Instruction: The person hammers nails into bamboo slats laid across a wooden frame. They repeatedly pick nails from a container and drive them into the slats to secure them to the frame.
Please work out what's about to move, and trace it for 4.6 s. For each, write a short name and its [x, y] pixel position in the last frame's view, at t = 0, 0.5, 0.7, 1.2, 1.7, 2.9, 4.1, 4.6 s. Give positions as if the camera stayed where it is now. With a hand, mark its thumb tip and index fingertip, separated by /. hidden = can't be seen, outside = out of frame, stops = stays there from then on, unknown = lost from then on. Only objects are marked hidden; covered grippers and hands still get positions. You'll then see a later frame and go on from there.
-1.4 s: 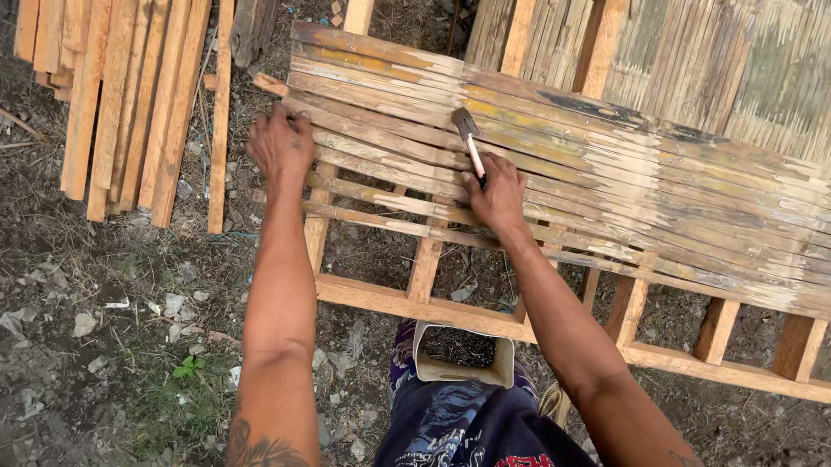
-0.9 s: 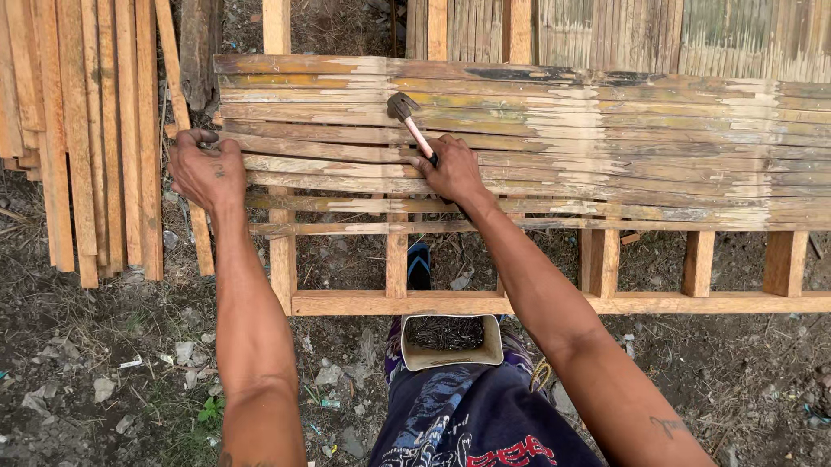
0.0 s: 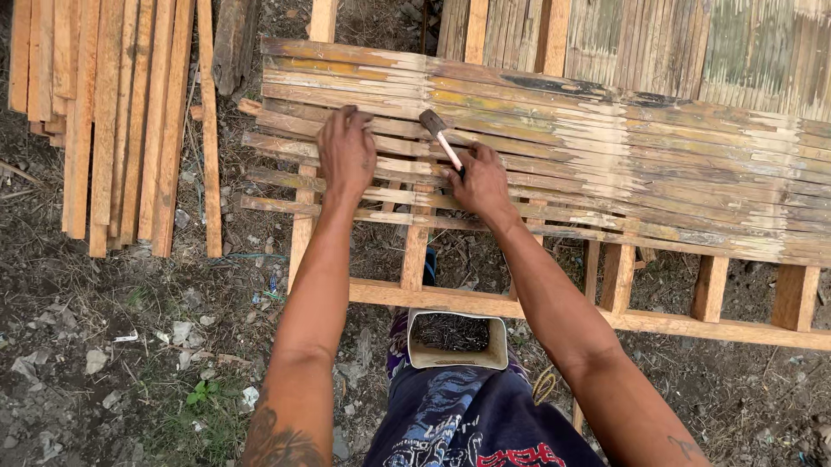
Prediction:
claw hammer with pale handle: [444, 141] [443, 148] [452, 145] [485, 136] [539, 162] [645, 173] [701, 204] [641, 197]
split bamboo slat panel: [539, 153] [547, 154] [546, 166] [559, 162] [560, 158] [559, 146] stops
left hand: [363, 133]/[366, 118] [428, 154]/[410, 158] [441, 152]/[417, 166] [435, 168]/[422, 166] [438, 172]/[421, 181] [560, 181]/[556, 173] [568, 177]/[582, 153] [567, 180]/[582, 157]
right hand: [444, 175]/[456, 159] [444, 177]/[461, 170] [445, 167]/[459, 163] [476, 150]/[480, 154] [537, 175]/[547, 179] [652, 179]/[656, 195] [695, 213]/[695, 208] [636, 218]/[641, 223]

